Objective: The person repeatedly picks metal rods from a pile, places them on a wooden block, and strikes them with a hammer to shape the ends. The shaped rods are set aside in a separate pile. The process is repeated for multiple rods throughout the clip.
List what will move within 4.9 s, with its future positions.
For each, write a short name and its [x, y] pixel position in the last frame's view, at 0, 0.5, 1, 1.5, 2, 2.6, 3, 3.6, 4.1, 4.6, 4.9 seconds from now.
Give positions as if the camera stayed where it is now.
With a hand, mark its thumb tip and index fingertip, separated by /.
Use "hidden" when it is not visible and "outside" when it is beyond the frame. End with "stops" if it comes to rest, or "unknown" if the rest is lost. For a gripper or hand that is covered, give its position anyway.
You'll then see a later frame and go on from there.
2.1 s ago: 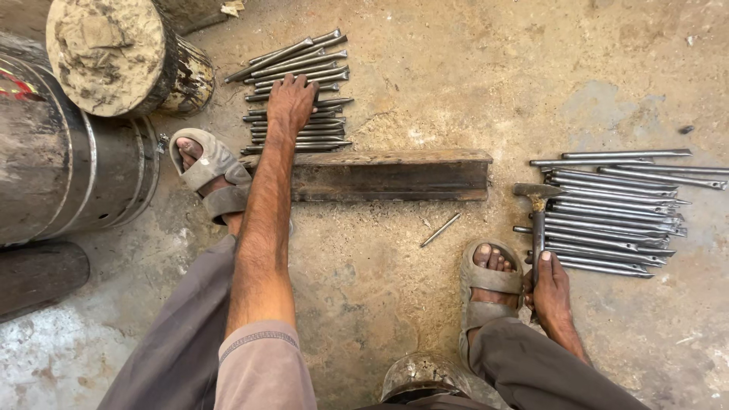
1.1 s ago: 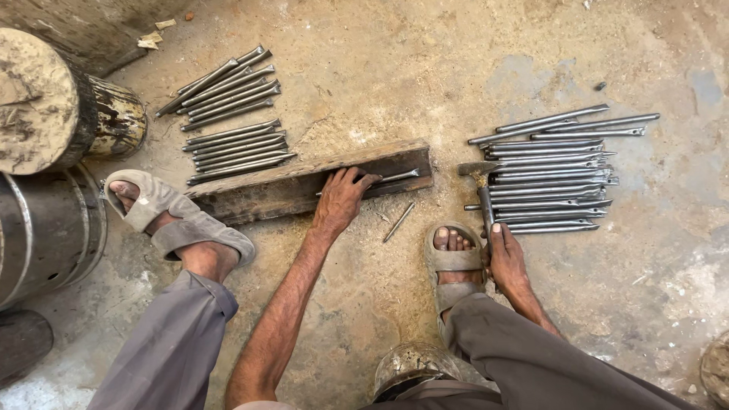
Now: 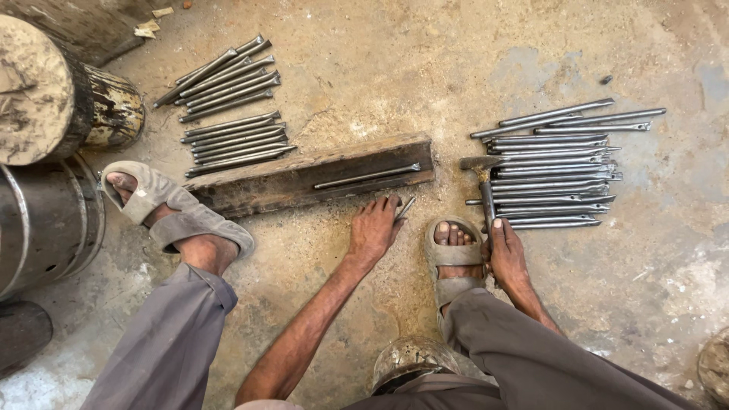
hammer: [486, 194] [486, 193] [481, 194] [443, 195] [444, 193] [466, 196] stops
small metal punch: [402, 212] [401, 213] [417, 241] [362, 177] [382, 274] [360, 175] [356, 179] stops
left hand: [398, 217]/[392, 199] [400, 230]/[392, 204] [414, 242]/[413, 240] [377, 182]/[358, 172] [388, 287]/[382, 278] [367, 181]/[357, 167] [361, 183]/[351, 169] [358, 181]/[349, 170] [360, 182]/[349, 170] [361, 182]/[350, 168] [360, 180]/[351, 174]
right hand: [499, 221]/[486, 233] [498, 222]/[485, 233] [494, 226]/[485, 234] [465, 227]/[464, 231] [464, 224]/[463, 231] [483, 232]/[478, 238] [487, 235]/[481, 242] [481, 236]/[475, 238] stops

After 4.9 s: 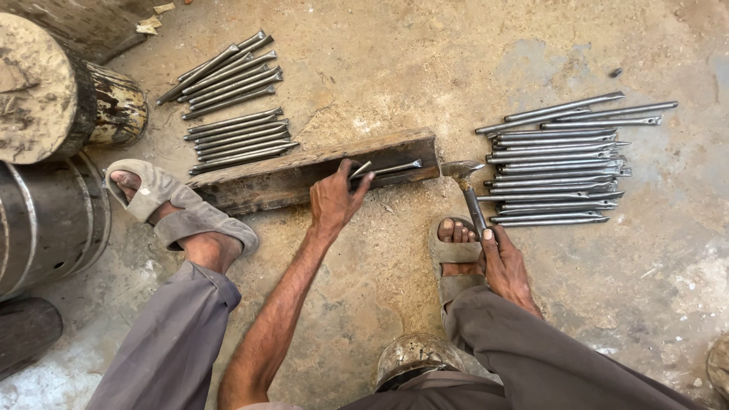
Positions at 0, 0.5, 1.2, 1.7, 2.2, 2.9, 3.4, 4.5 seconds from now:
hammer: [470, 197] [472, 198] [472, 200] [470, 200] [468, 201] [467, 201] [466, 201] [512, 203]
small metal punch: [357, 173] [398, 158] [403, 162] [406, 161] [407, 161] [409, 161] [410, 162] [417, 164]
left hand: [364, 176]/[355, 170] [398, 165]/[396, 153] [402, 169]/[400, 151] [403, 167]/[401, 150] [404, 168]/[402, 147] [405, 168]/[400, 147] [405, 170]/[406, 150] [401, 172]/[419, 153]
right hand: [486, 233]/[480, 238] [487, 233]/[481, 236] [488, 234]/[481, 239] [486, 235]/[480, 239] [484, 235]/[478, 241] [484, 235]/[478, 241] [483, 235]/[478, 238] [514, 236]/[502, 233]

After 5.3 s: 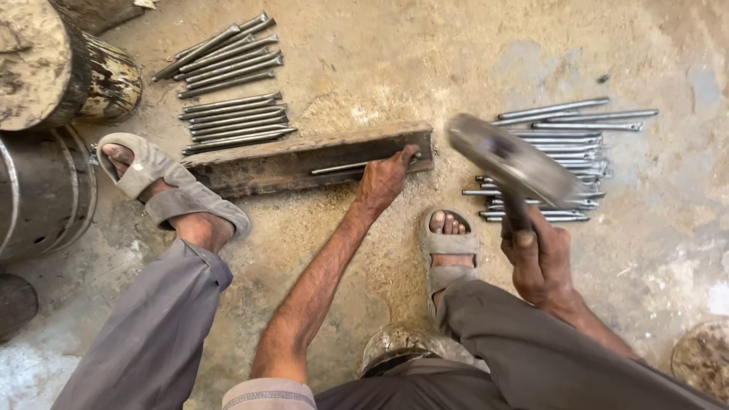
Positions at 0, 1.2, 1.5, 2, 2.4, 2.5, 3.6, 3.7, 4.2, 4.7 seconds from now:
hammer: [514, 191] [516, 192] [478, 177] [503, 197] [471, 198] [466, 199] [442, 190] [436, 183] [440, 181] [461, 178]
small metal punch: [412, 153] [415, 155] [410, 153] [386, 201] stops
steel rod with flattened end: [364, 164] [364, 164] [364, 164] [364, 164] [364, 170] [379, 182] [375, 190] stops
left hand: [396, 161]/[413, 141] [399, 162]/[416, 141] [399, 157]/[409, 142] [377, 192]/[371, 172] [361, 179]/[355, 164] [365, 189]/[361, 177] [368, 202]/[364, 190] stops
right hand: [511, 228]/[505, 228] [509, 214]/[501, 215] [501, 212]/[496, 234] [514, 232]/[497, 251] [487, 233]/[477, 256] [484, 233]/[476, 251] [463, 214]/[458, 214] [458, 212]/[461, 219] [464, 212]/[464, 217] [474, 209]/[470, 221]

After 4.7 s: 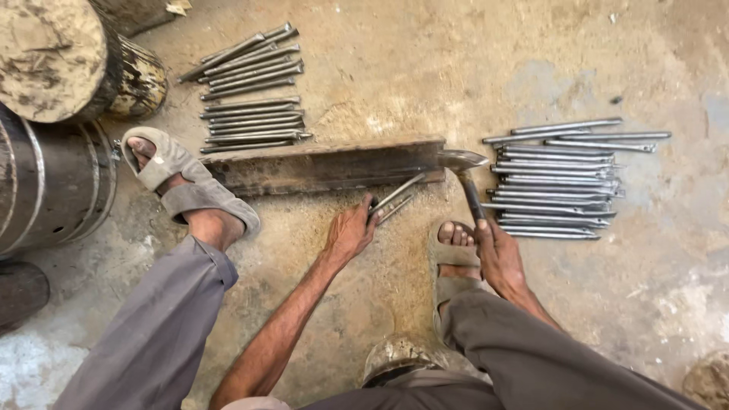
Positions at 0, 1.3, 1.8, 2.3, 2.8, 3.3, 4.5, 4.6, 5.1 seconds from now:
hammer: [470, 191] [477, 203] [451, 208] [484, 203] [468, 214] [464, 210] [486, 207] stops
steel rod with flattened end: [387, 200] [385, 196] [385, 196] [403, 193] [445, 193] [547, 175] hidden hidden hidden
steel rod with flattened end: hidden hidden hidden hidden hidden hidden [252, 106] [252, 107] [269, 88]
left hand: [376, 212]/[372, 199] [375, 210]/[369, 200] [375, 210]/[369, 197] [392, 208]/[387, 210] [428, 206]/[427, 221] [529, 183]/[548, 164] [257, 113]/[256, 86] [259, 113]/[256, 88] [282, 94]/[278, 83]
right hand: [483, 222]/[478, 234] [478, 227]/[474, 226] [466, 229]/[470, 232] [492, 234]/[497, 236] [480, 239]/[497, 234] [481, 245]/[497, 225] [501, 236]/[487, 247] stops

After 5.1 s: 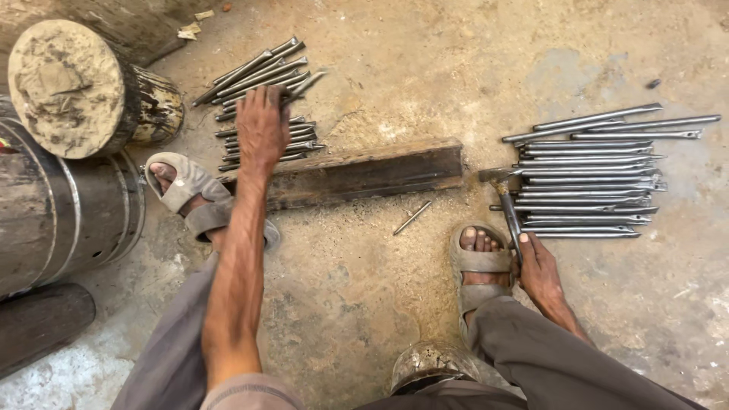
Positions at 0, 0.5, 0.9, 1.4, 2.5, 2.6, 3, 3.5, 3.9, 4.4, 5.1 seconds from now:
small metal punch: [412, 218] [412, 218] [412, 218] [412, 218] [414, 217] [413, 213] [423, 171] [428, 167] [429, 169] [433, 169] [437, 167]
steel rod with flattened end: [279, 102] [394, 181] stops
left hand: [293, 107]/[288, 96] [391, 187]/[404, 175] [390, 187]/[401, 174] [389, 189]/[402, 175] [408, 224]/[404, 201] [407, 224]/[405, 203] [423, 180]/[424, 167] [426, 174]/[428, 160] [425, 177]/[426, 157] [429, 178]/[429, 150] [429, 178]/[431, 149]

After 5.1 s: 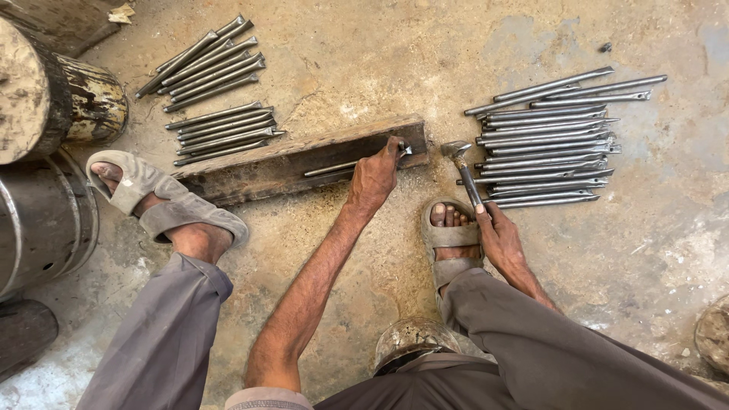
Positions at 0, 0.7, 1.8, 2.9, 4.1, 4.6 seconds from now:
hammer: [468, 180] [468, 170] [515, 190] [509, 160] [475, 187] [477, 189]
left hand: [395, 156]/[394, 127] [392, 159]/[402, 138] [393, 158]/[405, 134] [391, 159]/[405, 137] [388, 150]/[379, 135] [399, 165]/[403, 156]
right hand: [481, 208]/[479, 214] [486, 206]/[483, 219] [509, 218]/[501, 216] [513, 198]/[507, 208] [496, 223]/[489, 248] [496, 224]/[488, 248]

